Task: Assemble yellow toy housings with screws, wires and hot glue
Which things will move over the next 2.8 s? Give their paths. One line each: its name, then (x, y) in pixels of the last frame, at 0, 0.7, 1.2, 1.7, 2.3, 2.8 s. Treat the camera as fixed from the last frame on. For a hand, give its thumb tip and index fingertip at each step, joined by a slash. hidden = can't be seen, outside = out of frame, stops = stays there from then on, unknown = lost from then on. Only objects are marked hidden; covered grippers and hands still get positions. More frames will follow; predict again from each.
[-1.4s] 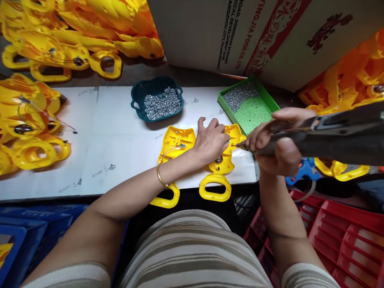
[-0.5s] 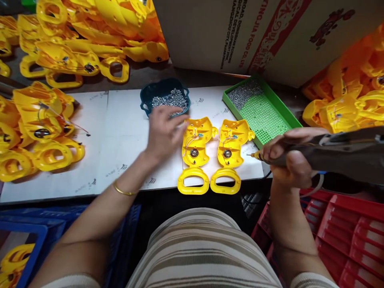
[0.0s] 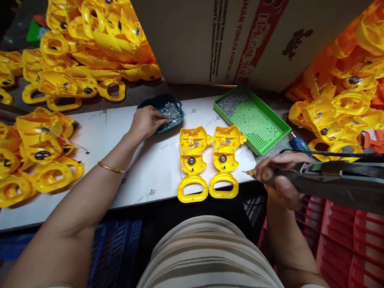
grey electric screwdriver: (324, 180) (320, 183) (295, 193) (298, 185) (292, 190) (295, 164)
left hand: (169, 120)/(168, 119) (215, 177)/(214, 175) (223, 184)/(222, 182) (225, 186)/(226, 183) (231, 189)/(232, 189) (230, 184)/(227, 170)
right hand: (277, 179)/(278, 162) (300, 186)/(290, 165) (282, 204)/(266, 174) (263, 187)/(252, 169) (287, 202)/(268, 176) (269, 168)/(264, 150)

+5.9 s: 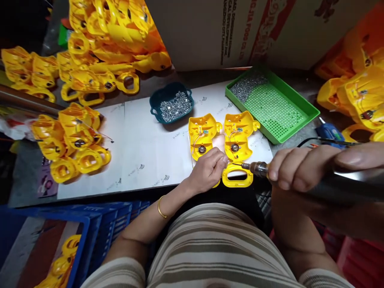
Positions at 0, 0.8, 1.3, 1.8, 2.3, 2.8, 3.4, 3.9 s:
grey electric screwdriver: (330, 182) (325, 178) (316, 176) (307, 174) (310, 155) (293, 134) (286, 134) (296, 159)
left hand: (227, 158)/(224, 170) (233, 168)/(235, 167) (235, 171)/(231, 169) (234, 171)/(231, 172) (239, 177)/(232, 168) (239, 178)/(234, 165) (238, 174)/(233, 167) (238, 166)/(241, 159)

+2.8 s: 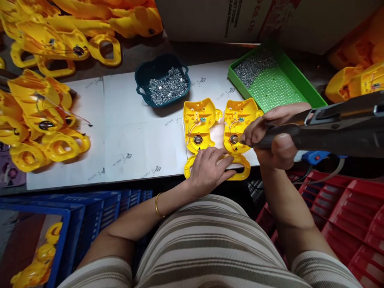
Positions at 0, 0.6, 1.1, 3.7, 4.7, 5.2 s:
grey electric screwdriver: (321, 130) (316, 129) (330, 163) (318, 141) (304, 166) (297, 165)
left hand: (236, 172)/(231, 158) (235, 168)/(230, 160) (237, 159)/(240, 152) (232, 179)/(234, 160) (179, 95)/(175, 90) (170, 83)/(170, 84)
right hand: (276, 135)/(273, 118) (273, 136)/(273, 117) (373, 182)/(318, 144) (324, 155)/(304, 123) (340, 189)/(312, 159) unknown

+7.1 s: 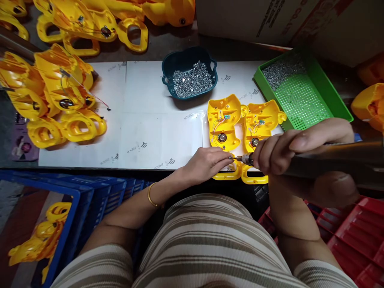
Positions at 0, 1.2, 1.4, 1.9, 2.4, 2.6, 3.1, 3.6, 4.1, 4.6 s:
grey electric screwdriver: hidden (313, 123) (315, 126) (322, 123) (329, 149) (329, 151) (330, 154) (316, 152) (308, 152) (308, 151)
left hand: (233, 160)/(233, 162) (228, 180)/(234, 154) (227, 180)/(235, 153) (229, 180)/(236, 153) (201, 85)/(197, 78) (202, 90)/(193, 87) (208, 96)/(209, 94) (228, 156)/(236, 142) stops

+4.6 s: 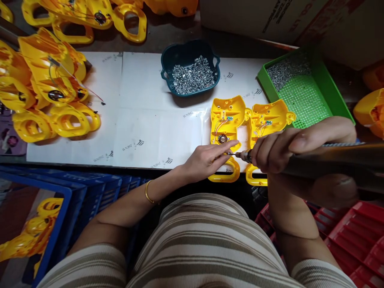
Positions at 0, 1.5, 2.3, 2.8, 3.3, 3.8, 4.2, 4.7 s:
grey electric screwdriver: (324, 164) (297, 126) (302, 145) (293, 131) (282, 123) (286, 123) (299, 109) (360, 121)
left hand: (229, 157)/(239, 143) (230, 155)/(217, 124) (224, 150)/(226, 150) (228, 156)/(211, 124) (230, 155)/(212, 124) (228, 153)/(213, 124) (223, 152)/(215, 125) (220, 152)/(215, 127)

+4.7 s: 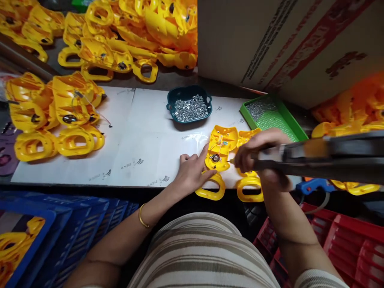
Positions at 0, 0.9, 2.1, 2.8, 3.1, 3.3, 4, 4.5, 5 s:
yellow toy housing half with loop handle and wires: (217, 158) (214, 150) (212, 148) (213, 142) stops
yellow toy housing half with loop handle and wires: (250, 163) (244, 167) (216, 173) (206, 174) stops
grey electric screwdriver: (297, 146) (355, 160) stops
blue hot glue gun: (316, 186) (316, 186) (312, 235) (278, 199) (273, 198) (272, 197) (274, 197) (275, 198) (287, 186)
left hand: (214, 170)/(209, 148) (217, 185)/(233, 189) (216, 185)/(223, 167) (232, 191)/(244, 158) (239, 191)/(242, 155) (239, 190)/(242, 156) (240, 191)/(242, 157) stops

